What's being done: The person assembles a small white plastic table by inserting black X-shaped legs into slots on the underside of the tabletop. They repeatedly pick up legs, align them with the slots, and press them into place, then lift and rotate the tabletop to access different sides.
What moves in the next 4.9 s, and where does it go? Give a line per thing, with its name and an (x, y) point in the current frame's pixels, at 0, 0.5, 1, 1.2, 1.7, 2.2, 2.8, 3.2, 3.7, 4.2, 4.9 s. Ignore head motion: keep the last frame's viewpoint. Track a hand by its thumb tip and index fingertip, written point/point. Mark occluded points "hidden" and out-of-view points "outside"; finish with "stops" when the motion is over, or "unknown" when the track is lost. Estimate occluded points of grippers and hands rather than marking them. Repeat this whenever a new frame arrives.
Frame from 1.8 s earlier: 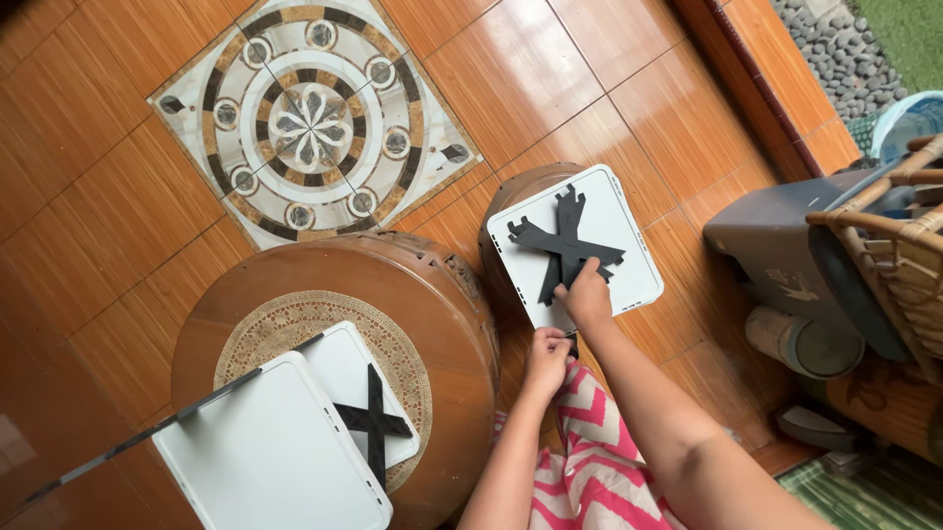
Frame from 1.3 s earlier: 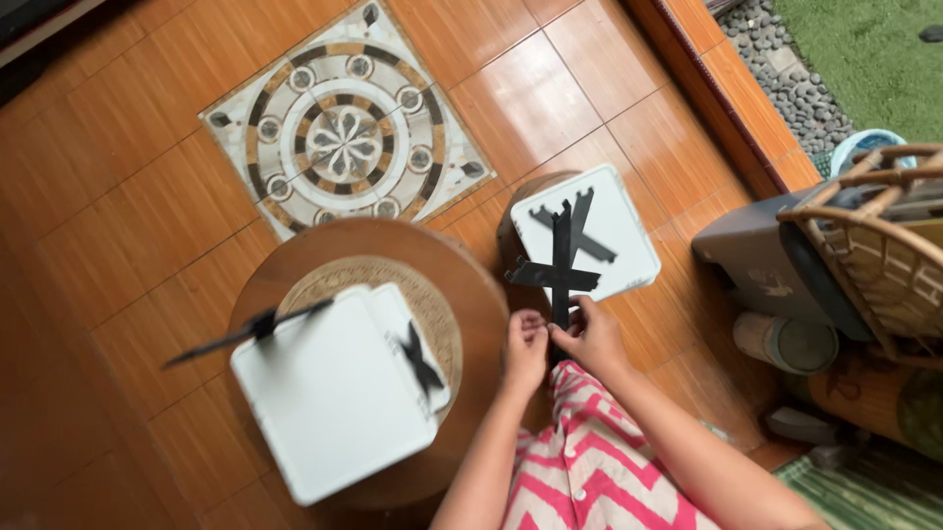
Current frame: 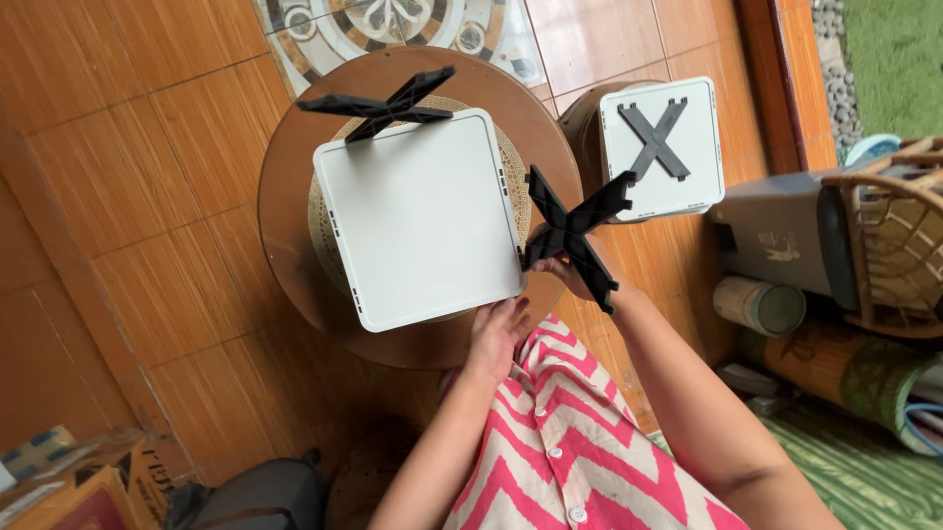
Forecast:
white plastic tiered table with black supports: (418, 221) (423, 214) (427, 220) (429, 217) (429, 216) (432, 210) (433, 209) (437, 210) (436, 215) (443, 217) (441, 205)
black X-shaped leg: (567, 233) (542, 213) (530, 220) (539, 214) (543, 210) (547, 207) (548, 206) (547, 208) (549, 213) (542, 208) (434, 96)
left hand: (510, 304)/(508, 293) (513, 285)/(514, 273) (514, 287)/(517, 275) (530, 298)/(538, 299) (498, 231)/(491, 196) (501, 221)/(488, 184) (509, 251)/(508, 224) (501, 296)/(504, 282) (472, 293)/(461, 275) (363, 218)/(365, 208) (436, 290)/(405, 275)
right hand: (534, 267)/(534, 253) (536, 256)/(530, 234) (526, 262)/(528, 237) (547, 257)/(538, 229) (548, 167)/(519, 166) (533, 193)/(521, 167) (560, 193)/(550, 187) (544, 250)/(543, 236) (535, 262)/(548, 240) (522, 292)/(520, 278) (522, 152)/(520, 124)

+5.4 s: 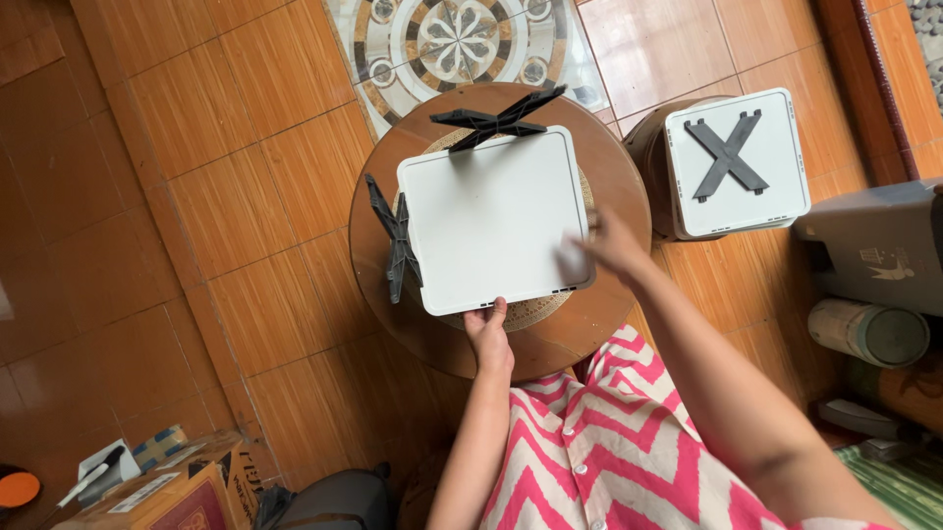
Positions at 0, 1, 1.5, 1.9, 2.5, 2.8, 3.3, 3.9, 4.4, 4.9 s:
black X-shaped leg: (726, 156) (726, 156) (719, 151) (740, 144) (629, 227) (574, 276) (523, 267) (516, 285) (524, 298) (529, 274)
left hand: (503, 298)/(482, 284) (680, 275)/(676, 271) (706, 250)/(700, 248) (685, 233)/(672, 225) (585, 270)/(581, 257) (533, 305)/(531, 291) (477, 303)/(474, 293) (481, 290)/(482, 285) (473, 289)/(462, 294) (528, 279)/(532, 274)
right hand: (570, 238)/(588, 209) (714, 242)/(712, 238) (739, 191)/(740, 183) (733, 202)/(748, 182) (647, 277)/(662, 246) (565, 294)/(578, 301) (522, 276)/(531, 267) (527, 288)/(521, 285) (546, 298)/(529, 272) (565, 271)/(558, 264)

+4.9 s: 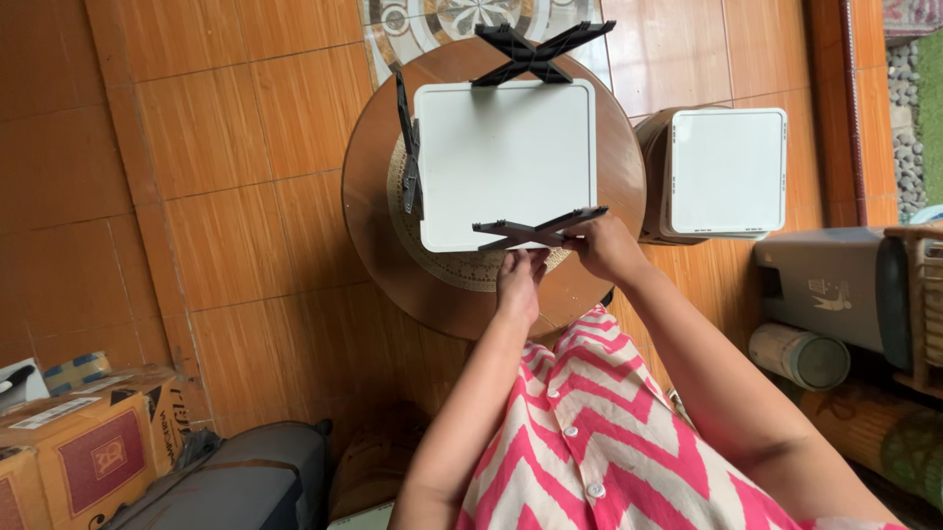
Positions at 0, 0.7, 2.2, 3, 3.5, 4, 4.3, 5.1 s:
white plastic tiered table with black supports: (505, 165) (505, 169) (507, 181) (490, 182) (501, 182) (502, 175) (517, 169) (517, 169)
black X-shaped leg: (532, 59) (532, 59) (448, 106) (424, 99) (490, 79) (484, 76) (498, 70) (498, 70)
black X-shaped leg: (536, 234) (543, 250) (597, 205) (584, 186) (559, 243) (568, 239) (596, 225) (596, 225)
left hand: (523, 251)/(527, 247) (489, 274)/(495, 270) (510, 290)/(495, 275) (496, 290)/(480, 276) (439, 280)/(433, 259) (418, 280)/(402, 268) (527, 304)/(517, 296) (705, 166)/(705, 144)
right hand: (568, 241)/(562, 233) (565, 259)/(562, 248) (611, 158)/(602, 162) (595, 169)/(587, 159) (587, 231)/(585, 231) (585, 238)/(581, 247) (661, 251)/(656, 258) (640, 170)/(636, 179)

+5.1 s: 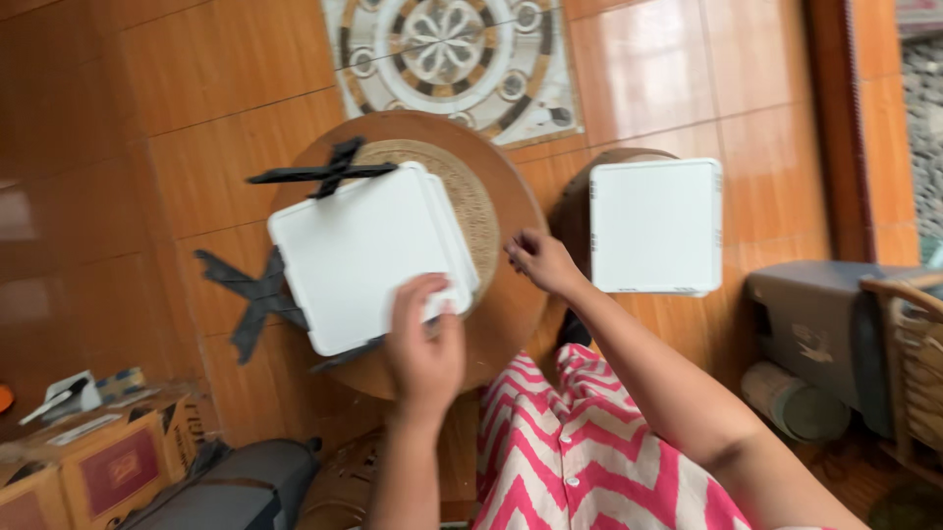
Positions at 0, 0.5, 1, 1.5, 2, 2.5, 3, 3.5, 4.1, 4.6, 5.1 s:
white plastic tiered table with black supports: (365, 261) (376, 259) (359, 267) (346, 283) (343, 277) (348, 275) (349, 274) (349, 277) (346, 273) stops
black X-shaped leg: (334, 172) (342, 174) (337, 176) (389, 251) (396, 267) (400, 266) (398, 270) (405, 280) (399, 277) (396, 273) (397, 283)
black X-shaped leg: (351, 355) (379, 339) (335, 354) (249, 349) (245, 339) (253, 339) (253, 337) (254, 339) (248, 331) stops
left hand: (443, 309)/(443, 288) (448, 388)/(426, 390) (346, 348)/(314, 341) (241, 337)/(227, 297) (401, 407)/(395, 389) (418, 331)/(422, 320) (413, 331)/(419, 322) stops
right hand: (511, 248)/(514, 254) (428, 185)/(434, 178) (446, 203)/(450, 201) (445, 317)/(447, 303) (441, 322)/(434, 316) (452, 282)/(448, 293) (442, 291)/(436, 297) (435, 260)/(440, 237) (422, 251)/(401, 217) (427, 248)/(401, 211) (418, 250)/(399, 211)

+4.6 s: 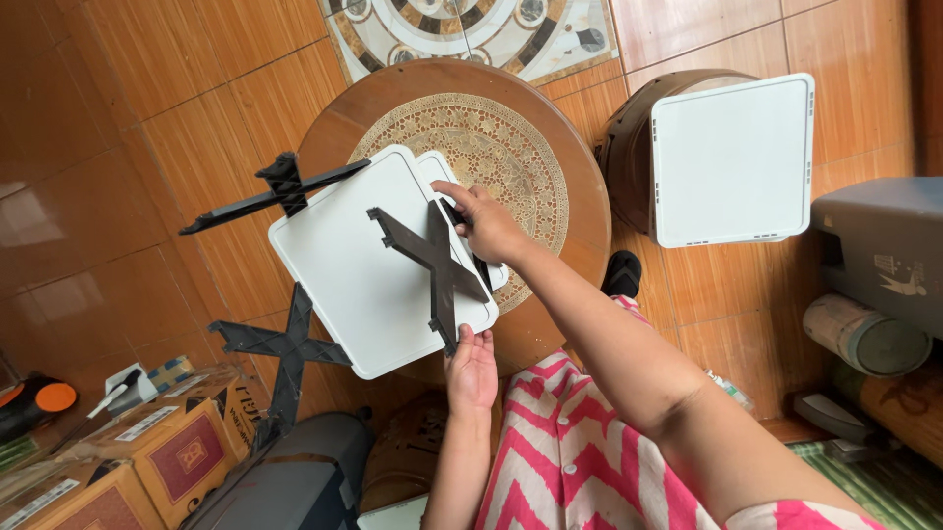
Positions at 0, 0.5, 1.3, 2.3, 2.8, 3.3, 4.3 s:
white plastic tiered table with black supports: (380, 262) (380, 265) (378, 257) (375, 265) (399, 247) (402, 244) (380, 270)
black X-shaped leg: (438, 262) (443, 273) (452, 288) (445, 278) (478, 263) (479, 257) (452, 269)
black X-shaped leg: (292, 347) (295, 352) (279, 329) (272, 324) (294, 327) (300, 312) (292, 344)
white square plastic panel: (732, 160) (732, 160) (732, 160) (732, 160) (732, 160) (732, 160) (679, 185)
left hand: (463, 328)/(459, 312) (466, 327)/(461, 312) (454, 332)/(455, 328) (318, 304)/(328, 287) (355, 298)/(369, 280) (354, 291)/(369, 279) (636, 266)/(624, 248)
right hand: (467, 228)/(432, 190) (458, 232)/(431, 192) (487, 244)/(489, 219) (478, 303)/(479, 256) (520, 293)/(522, 264) (509, 286)/(507, 253) (750, 257)/(761, 240)

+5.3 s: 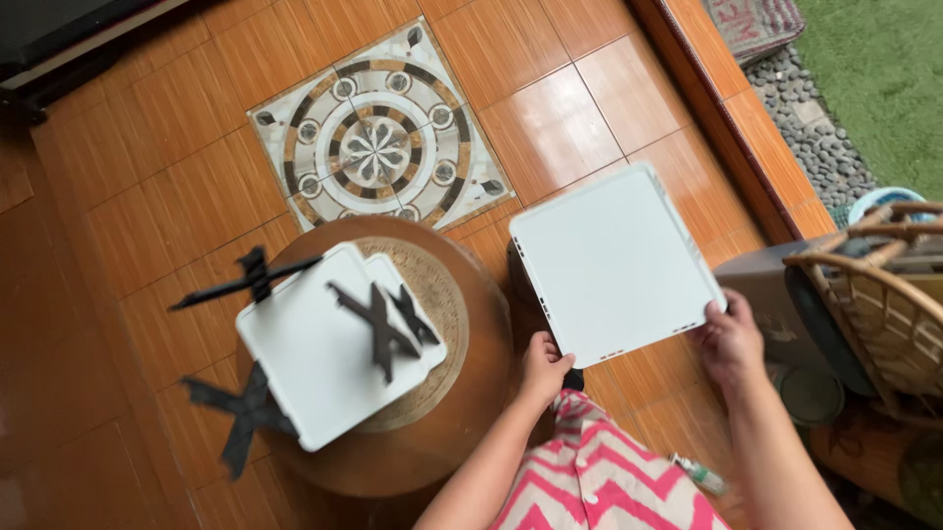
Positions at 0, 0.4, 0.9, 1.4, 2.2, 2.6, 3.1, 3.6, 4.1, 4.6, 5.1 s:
black X-shaped leg: (377, 325) (377, 325) (377, 325) hidden hidden hidden hidden hidden hidden (399, 298) (405, 302)
white square plastic panel: (616, 265) (556, 315) (480, 374) (414, 340) (330, 318) (330, 304) (337, 301) (335, 300) (321, 324) (303, 316) (298, 315)
left hand: (574, 358)/(559, 342) (379, 433)/(350, 399) (395, 412)/(393, 392) (299, 429)/(305, 409) (234, 382)/(231, 374) (233, 377)/(233, 369) (246, 364)/(244, 358) (267, 388)/(242, 370) (410, 389)/(405, 364) (397, 391)/(399, 369) (412, 381)/(411, 362)
right hand: (709, 301)/(713, 293) (664, 286)/(658, 265) (446, 389)/(427, 336) (519, 364)/(511, 356) (392, 338)/(403, 313) (406, 329)/(408, 309) (411, 320)/(414, 304) (432, 334)/(420, 317) (424, 355)/(411, 316) (420, 354)/(400, 324) (430, 354)/(406, 325)

